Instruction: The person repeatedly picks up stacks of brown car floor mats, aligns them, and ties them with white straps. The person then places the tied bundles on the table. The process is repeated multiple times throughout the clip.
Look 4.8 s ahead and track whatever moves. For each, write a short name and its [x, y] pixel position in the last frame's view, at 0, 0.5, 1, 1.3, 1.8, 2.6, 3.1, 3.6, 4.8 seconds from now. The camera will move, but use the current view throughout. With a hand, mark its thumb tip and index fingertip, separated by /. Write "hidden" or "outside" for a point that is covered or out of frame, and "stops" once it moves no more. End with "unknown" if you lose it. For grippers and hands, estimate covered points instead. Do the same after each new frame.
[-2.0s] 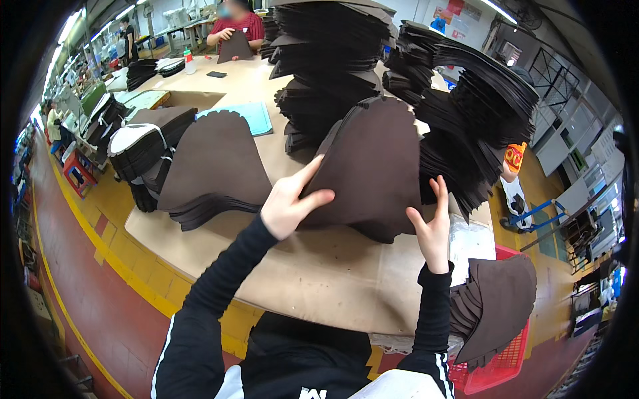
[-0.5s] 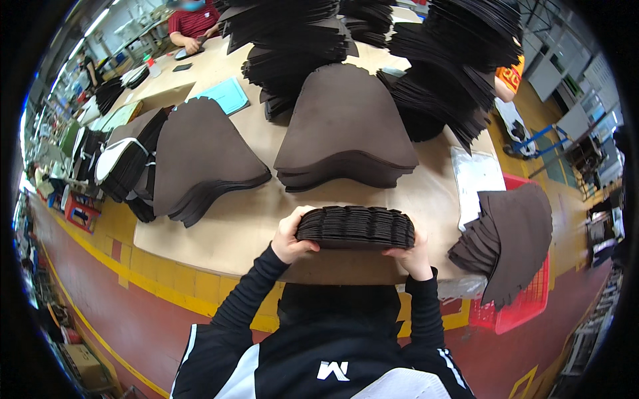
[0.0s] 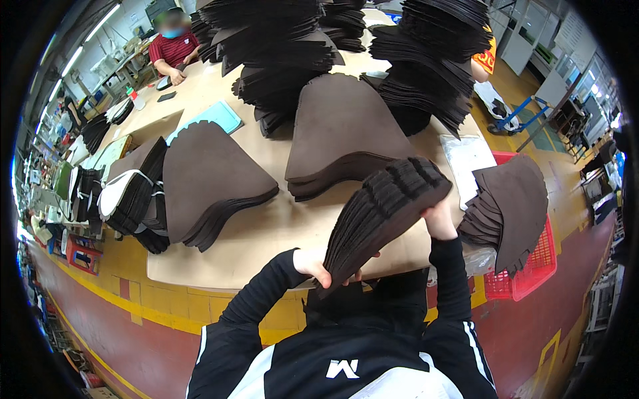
left hand: [325, 291]/[373, 256] [384, 273]/[361, 228] [386, 273]/[358, 229] [389, 275]/[355, 230] [389, 279]/[358, 232] [385, 279]/[357, 237] [371, 281]/[361, 236] [375, 273]/[357, 239] [371, 273]/[361, 245]
right hand: [412, 210]/[412, 185] [406, 230]/[411, 209] [387, 232]/[403, 204] [407, 221]/[426, 207] [394, 230]/[417, 199] [394, 226]/[419, 195] [399, 224]/[412, 207] [407, 222]/[418, 208] [401, 227]/[398, 217]

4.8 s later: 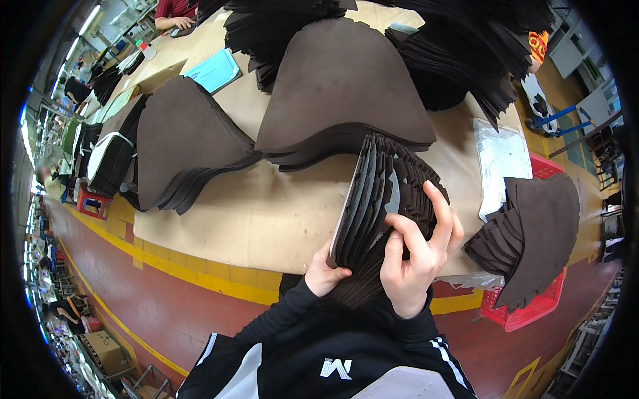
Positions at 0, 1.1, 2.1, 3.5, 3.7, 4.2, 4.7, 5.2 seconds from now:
stack of brown cut mats: [384, 209] [384, 208] [381, 233] [376, 236] [376, 234] [380, 236] [401, 242] [437, 203]
left hand: [349, 274]/[350, 232] [349, 275]/[348, 230] [326, 252]/[374, 262] [321, 230]/[331, 219] [328, 218]/[331, 200] [348, 257]/[329, 216] [341, 250]/[347, 208] [391, 222]/[383, 183]
right hand: [392, 234]/[391, 221] [380, 236]/[385, 232] [407, 157]/[417, 143] [429, 289]/[425, 279] [429, 291]/[426, 278] [423, 270]/[441, 233] [440, 276]/[461, 231] [455, 237]/[466, 219]

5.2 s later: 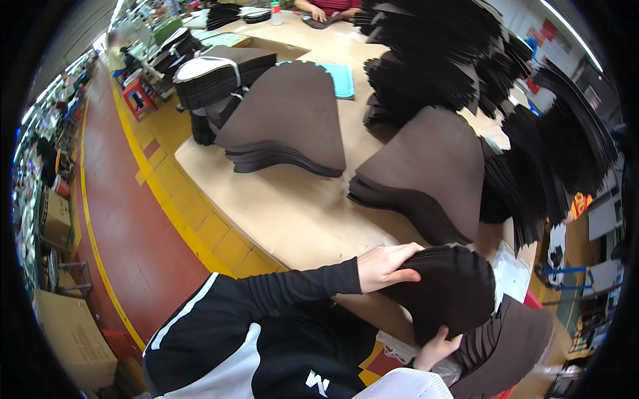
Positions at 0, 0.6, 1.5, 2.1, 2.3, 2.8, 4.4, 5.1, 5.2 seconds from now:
stack of brown cut mats: [445, 289] [432, 295] [439, 297] stops
stack of brown cut mats: [290, 115] [286, 109] [293, 118] [299, 218] [305, 218] [306, 220] [356, 238] [344, 239] [343, 240]
left hand: [418, 282]/[424, 252] [325, 173]/[348, 157] [266, 145]/[267, 87] [265, 217]/[278, 168] [284, 213]/[291, 180] [260, 221]/[269, 171] [314, 313]/[320, 252] [316, 305]/[324, 270] [316, 306]/[323, 272]
right hand: [445, 322]/[457, 314] [445, 328]/[456, 323] [307, 153]/[314, 138] [315, 290]/[323, 265] [321, 282]/[338, 255] [324, 259]/[352, 222] [388, 269]/[396, 249] [383, 279]/[409, 272] [383, 280]/[404, 272]

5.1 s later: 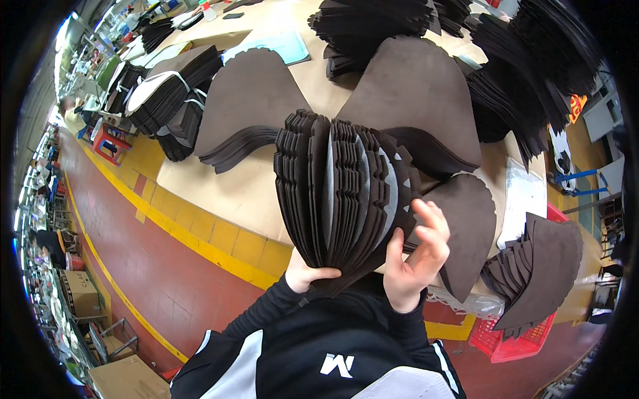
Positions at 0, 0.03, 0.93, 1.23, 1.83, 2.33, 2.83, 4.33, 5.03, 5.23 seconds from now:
stack of brown cut mats: [341, 199] [341, 201] [327, 194] [329, 194] [339, 195] [340, 197] [344, 197] [352, 188] [356, 187] [357, 186]
left hand: [339, 274]/[336, 237] [339, 275]/[336, 238] [332, 272]/[331, 235] [332, 272]/[329, 235] [335, 272]/[329, 236] [337, 272]/[329, 235] [339, 272]/[328, 233] [347, 274]/[322, 216] stops
right hand: [395, 229]/[419, 215] [396, 230]/[415, 216] [371, 236]/[416, 211] [379, 229]/[402, 218] [379, 224]/[380, 211] [378, 218]/[379, 202] [368, 220]/[372, 202] [348, 220]/[352, 202] [342, 220]/[345, 211] [337, 222]/[346, 211]

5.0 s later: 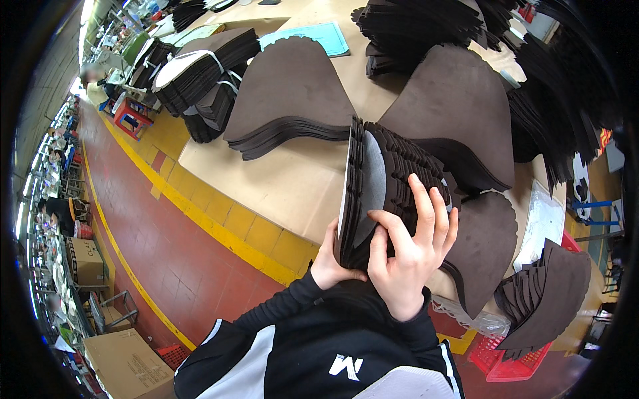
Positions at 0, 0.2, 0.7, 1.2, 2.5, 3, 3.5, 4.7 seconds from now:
stack of brown cut mats: [389, 195] [391, 194] [390, 195] [401, 197] [422, 215] [436, 249] [334, 232] [454, 258]
left hand: [370, 279]/[347, 214] [370, 281]/[345, 214] [371, 280]/[343, 212] [372, 271]/[344, 214] [231, 101]/[225, 89] [393, 203]/[403, 184] [295, 208]/[309, 186] [454, 234]/[426, 207]
right hand: [375, 228]/[380, 220] [371, 229]/[381, 220] [364, 229]/[373, 221] [368, 244]/[410, 232] [416, 268]/[426, 257] [420, 303]/[458, 277] [386, 281]/[419, 248] [470, 299]/[466, 285]

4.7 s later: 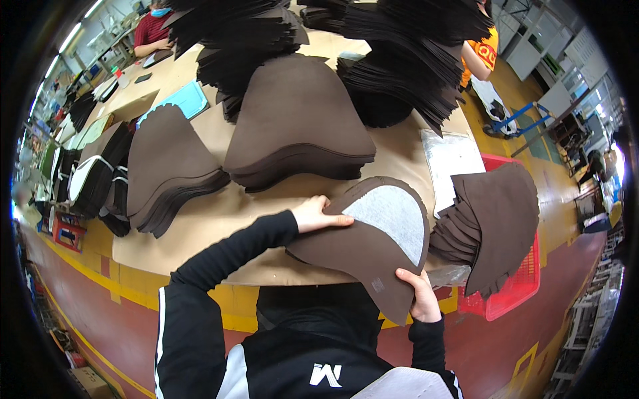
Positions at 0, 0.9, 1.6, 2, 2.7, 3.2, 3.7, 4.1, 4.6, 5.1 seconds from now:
stack of brown cut mats: [369, 241] [331, 260] [320, 241] [321, 243] [321, 243] [321, 243] [321, 243] [321, 243] [323, 243] [316, 306]
white strap: hidden hidden hidden hidden [405, 323] [394, 337] [391, 287] [315, 262] [324, 244] [317, 313]
left hand: [352, 222]/[325, 209] [287, 253]/[273, 216] [263, 252]/[268, 248] [210, 214]/[214, 197] [224, 227]/[229, 209] [221, 221]/[226, 203] [320, 274]/[328, 239] [228, 261]/[242, 257] [259, 245]/[264, 239] [255, 292]/[263, 285]
right hand: [404, 269]/[397, 258] [363, 243]/[381, 215] [367, 261]/[375, 247] [444, 289]/[446, 288] [373, 352]/[371, 357] [379, 376]/[375, 376] [384, 304]/[381, 297] [401, 254]/[399, 243] [390, 249]/[386, 250] [370, 313]/[361, 310]

